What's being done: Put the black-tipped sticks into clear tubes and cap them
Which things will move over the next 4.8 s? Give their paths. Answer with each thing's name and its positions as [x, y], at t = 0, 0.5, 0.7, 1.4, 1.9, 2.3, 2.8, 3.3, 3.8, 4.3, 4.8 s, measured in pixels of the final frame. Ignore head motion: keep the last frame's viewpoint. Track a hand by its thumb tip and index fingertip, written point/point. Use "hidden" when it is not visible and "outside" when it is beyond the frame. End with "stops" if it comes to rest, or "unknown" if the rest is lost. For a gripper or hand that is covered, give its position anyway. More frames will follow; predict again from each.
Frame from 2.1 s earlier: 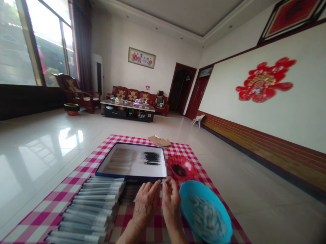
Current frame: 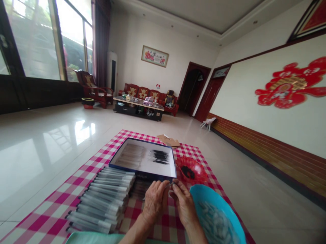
left hand: [166, 188]/[169, 184] [166, 188]/[170, 184] [167, 188]/[170, 184] [167, 189]/[170, 188] [166, 188]/[167, 191] [165, 189]/[167, 191] [167, 192]/[168, 194] stops
right hand: [174, 185]/[174, 180] [173, 186]/[173, 181] [173, 186]/[172, 181] [173, 187]/[171, 182] [172, 188]/[169, 186] [171, 188]/[168, 188] [173, 188]/[168, 194] stops

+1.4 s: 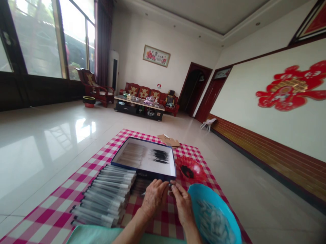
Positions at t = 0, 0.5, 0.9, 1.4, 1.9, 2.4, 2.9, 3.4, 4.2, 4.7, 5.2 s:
clear pen tube: [157, 188] [155, 187] [153, 186] [155, 187] [155, 187] [155, 187] [155, 187] [155, 188] [159, 178] [160, 171] [165, 178]
left hand: [167, 187]/[170, 186] [166, 186]/[167, 189] [165, 187]/[167, 189] [167, 190]/[168, 192] [167, 190]/[167, 193] [165, 189]/[166, 192] [165, 190]/[167, 192] [165, 190]/[166, 193] [164, 184]/[166, 187] [164, 179]/[162, 171] unknown
right hand: [173, 186]/[171, 180] [172, 186]/[169, 184] [171, 186]/[167, 186] [173, 186]/[168, 192] [173, 186]/[168, 193] [172, 186]/[169, 192] [172, 186]/[169, 192] [171, 186]/[168, 192] [175, 184]/[169, 190] [165, 188]/[160, 199] [174, 184]/[169, 185]

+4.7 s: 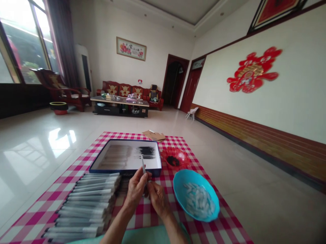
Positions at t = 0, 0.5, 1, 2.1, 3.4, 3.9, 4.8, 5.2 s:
clear pen tube: [144, 167] [149, 173] [154, 178] [157, 177] [156, 181] [154, 180] [140, 195] hidden
translucent pen cap: hidden hidden hidden [165, 170] [160, 173] [159, 174] hidden hidden
right hand: [149, 182]/[146, 194] [158, 176]/[153, 178] [194, 186]/[191, 188] [165, 170]/[166, 166] [162, 171]/[162, 167] [161, 171]/[161, 169] [153, 200]/[150, 194] [152, 201]/[146, 202]

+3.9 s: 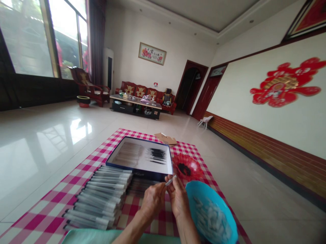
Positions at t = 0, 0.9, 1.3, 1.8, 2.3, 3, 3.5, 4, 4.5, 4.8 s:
clear pen tube: [166, 185] [149, 197] hidden hidden hidden hidden hidden hidden hidden hidden
clear pen tube: hidden hidden hidden hidden hidden [127, 156] [144, 156] [156, 176] [153, 180] [154, 182]
left hand: [165, 187]/[167, 194] [148, 204]/[149, 208] [148, 212]/[149, 213] [145, 210]/[149, 209] [146, 214]/[150, 211] [132, 160]/[131, 156] [146, 158]/[148, 158] [156, 185]/[163, 181] [153, 187]/[153, 174] [153, 189]/[154, 176]
right hand: [174, 177]/[173, 175] [163, 205]/[160, 198] [161, 206]/[155, 206] [160, 203]/[155, 202] [160, 203]/[155, 202] [158, 203]/[154, 202] [158, 203]/[155, 202] [164, 196]/[161, 193] [156, 161]/[153, 161] [157, 161]/[154, 162]

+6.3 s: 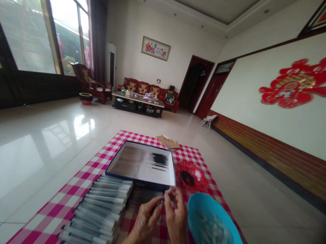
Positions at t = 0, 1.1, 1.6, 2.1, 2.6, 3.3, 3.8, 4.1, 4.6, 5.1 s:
clear pen tube: [158, 203] [158, 202] [159, 204] [156, 201] [155, 203] [152, 204] [150, 203] [150, 205] stops
small black end plug: hidden hidden [174, 187] [164, 195] [163, 198] [162, 199] [162, 200] [161, 200] [161, 200] hidden
left hand: [162, 206]/[166, 198] [161, 205]/[164, 199] [161, 205]/[164, 200] [160, 205]/[163, 198] [160, 205]/[163, 200] [158, 202]/[161, 201] [158, 204]/[161, 204] [157, 203]/[161, 202] [158, 203]/[160, 205] [158, 205]/[160, 207]
right hand: [167, 195]/[170, 187] [187, 177]/[187, 178] [175, 190]/[175, 186] [166, 197]/[163, 192] [164, 199]/[161, 197] [164, 199]/[162, 200] [164, 194]/[164, 207] [163, 199]/[162, 202] [164, 200]/[162, 203] [164, 199]/[164, 205]

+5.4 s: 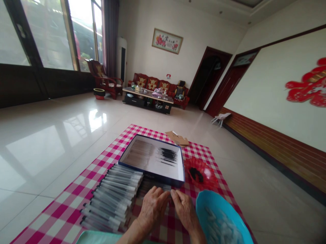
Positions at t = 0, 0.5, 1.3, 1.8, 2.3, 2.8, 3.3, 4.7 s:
clear pen tube: [159, 195] [168, 179] [172, 191] [175, 196] [180, 206] [182, 210] [182, 208] [163, 191]
translucent pen cap: hidden hidden hidden [210, 214] [193, 200] [191, 207] hidden hidden
left hand: [167, 197]/[169, 199] [169, 196]/[170, 188] [173, 197]/[175, 198] [175, 203]/[177, 207] [179, 211]/[184, 207] [181, 215]/[185, 213] [180, 210]/[183, 221] [158, 190]/[161, 192]
right hand: [172, 191]/[174, 203] [185, 184]/[178, 195] [217, 213]/[214, 211] [219, 211]/[216, 213] [199, 199]/[194, 195] [196, 201]/[191, 204] unknown

